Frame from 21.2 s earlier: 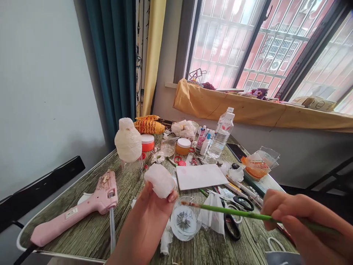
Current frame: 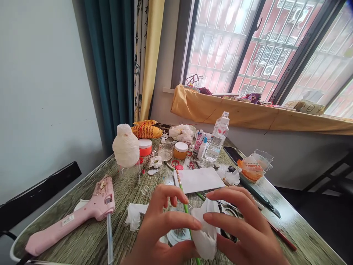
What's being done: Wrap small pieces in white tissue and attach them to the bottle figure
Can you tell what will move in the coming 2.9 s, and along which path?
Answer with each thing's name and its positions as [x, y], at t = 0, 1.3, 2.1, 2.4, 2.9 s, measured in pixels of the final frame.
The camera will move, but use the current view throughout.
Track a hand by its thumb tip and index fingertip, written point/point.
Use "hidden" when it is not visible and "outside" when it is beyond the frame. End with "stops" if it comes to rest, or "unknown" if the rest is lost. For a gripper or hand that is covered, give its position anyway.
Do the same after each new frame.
small white tissue-wrapped piece: [204, 236] [201, 216] [198, 226] [192, 223] [168, 146]
left hand: [207, 240]/[198, 232] [197, 226]/[187, 197] [194, 234]/[189, 205] [190, 236]/[182, 195] [116, 220]/[119, 193]
right hand: [219, 222]/[206, 221] [216, 227]/[209, 199] [195, 239]/[193, 209] [190, 238]/[189, 204] [162, 154]/[168, 142]

